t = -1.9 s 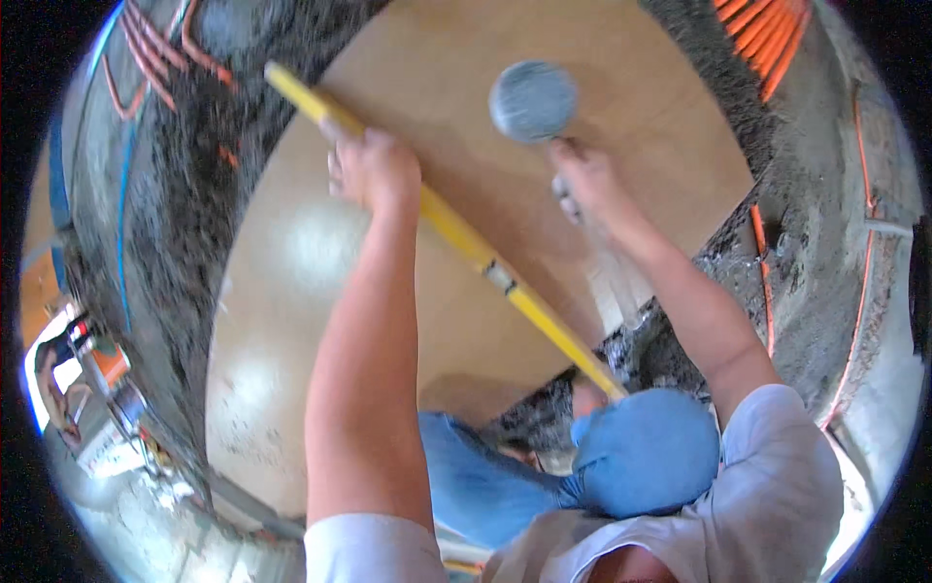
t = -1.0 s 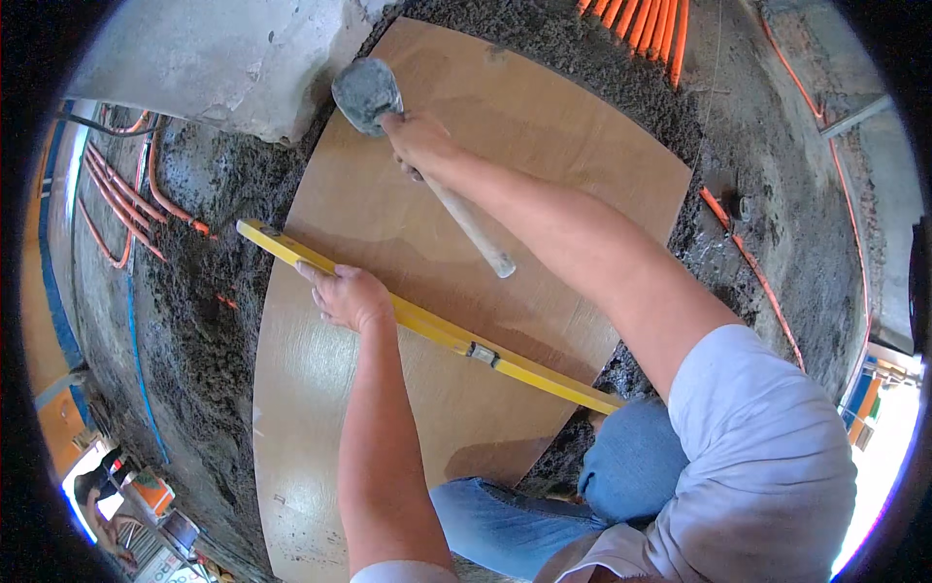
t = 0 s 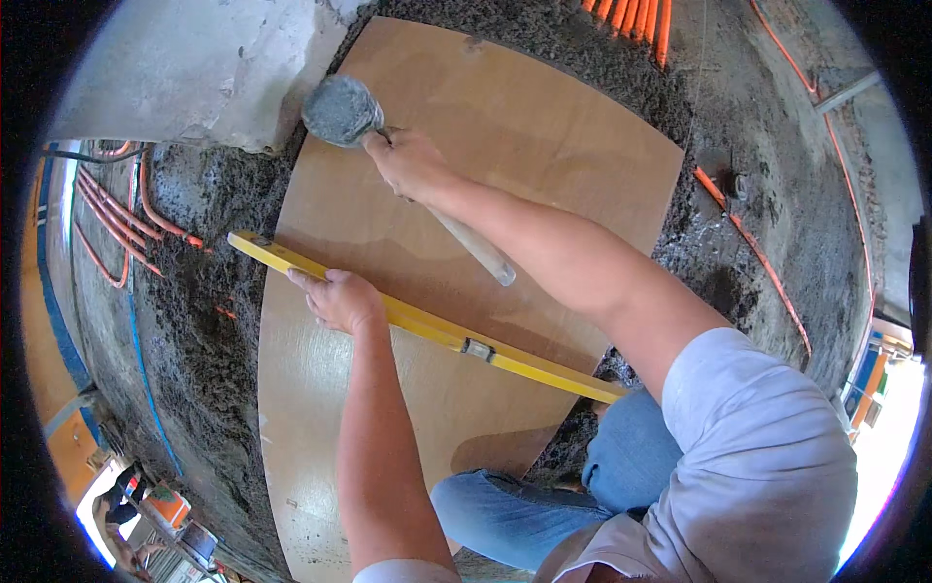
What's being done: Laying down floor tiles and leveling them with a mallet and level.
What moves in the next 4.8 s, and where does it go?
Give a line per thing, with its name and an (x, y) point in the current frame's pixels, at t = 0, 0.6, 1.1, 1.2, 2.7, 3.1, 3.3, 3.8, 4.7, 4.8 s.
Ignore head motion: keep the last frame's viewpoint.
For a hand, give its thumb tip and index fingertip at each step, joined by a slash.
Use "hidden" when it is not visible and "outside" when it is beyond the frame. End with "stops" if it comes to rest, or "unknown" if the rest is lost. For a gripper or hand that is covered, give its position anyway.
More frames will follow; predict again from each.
rubber mallet with wooden handle: (366, 133) (407, 105) (427, 118) (425, 116) (462, 97) (360, 360) (325, 406) (328, 400) (343, 404) (339, 406)
yellow spirit level: (433, 329) (432, 330) (437, 331) (436, 331) (413, 311) stops
left hand: (325, 275)/(287, 275) (324, 276)/(286, 276) (329, 274)/(288, 276) (332, 268)/(289, 271) (316, 396)/(295, 404) (299, 490)/(307, 507) (298, 493)/(308, 510) (302, 489)/(312, 506) (265, 463)/(268, 482) (265, 464)/(267, 481)
right hand: (363, 131)/(377, 155) (407, 110)/(409, 134) (425, 116)/(435, 142) (426, 113)/(439, 141) (456, 108)/(471, 122) (369, 376)/(386, 361) (331, 413)/(354, 408) (327, 410)/(339, 400) (338, 414)/(353, 401) (337, 415)/(355, 407)

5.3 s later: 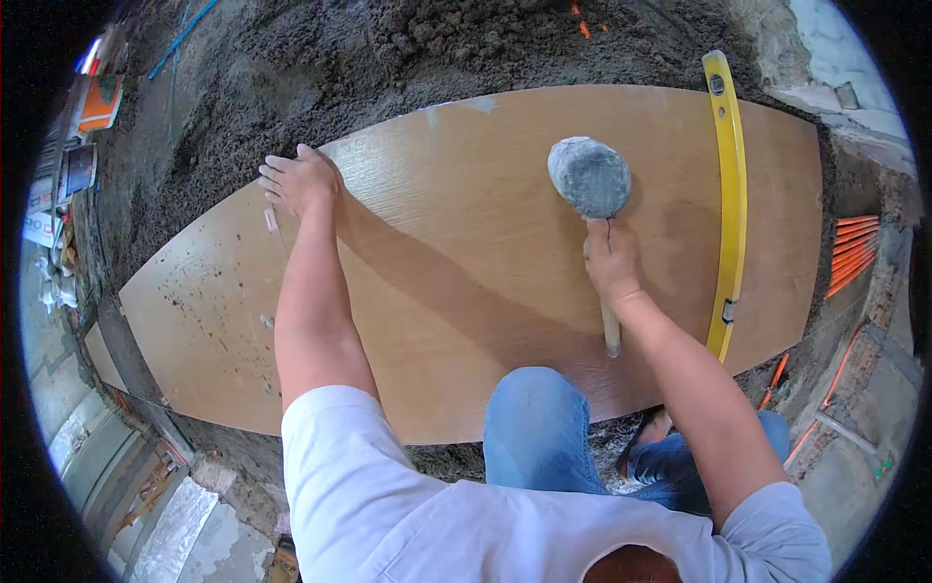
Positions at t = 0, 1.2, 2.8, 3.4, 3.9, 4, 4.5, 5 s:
rubber mallet with wooden handle: (597, 214) (602, 175) (753, 295) (752, 275) (751, 279) (746, 278) (768, 321) (757, 310)
yellow spirit level: (732, 248) (732, 248) (732, 248) (715, 272) (733, 283) (737, 286) (724, 281) (712, 277)
left hand: (300, 147)/(264, 161) (382, 360)/(343, 374) (499, 250)/(478, 223) (715, 139)/(692, 99) (732, 144)/(712, 101) (735, 149)/(718, 105) unknown
right hand: (592, 216)/(585, 228) (599, 177)/(589, 185) (751, 301)/(726, 311) (755, 280)/(734, 290) (756, 285)/(738, 298) (748, 286)/(733, 298) (786, 295)/(771, 284) (767, 279)/(749, 283)

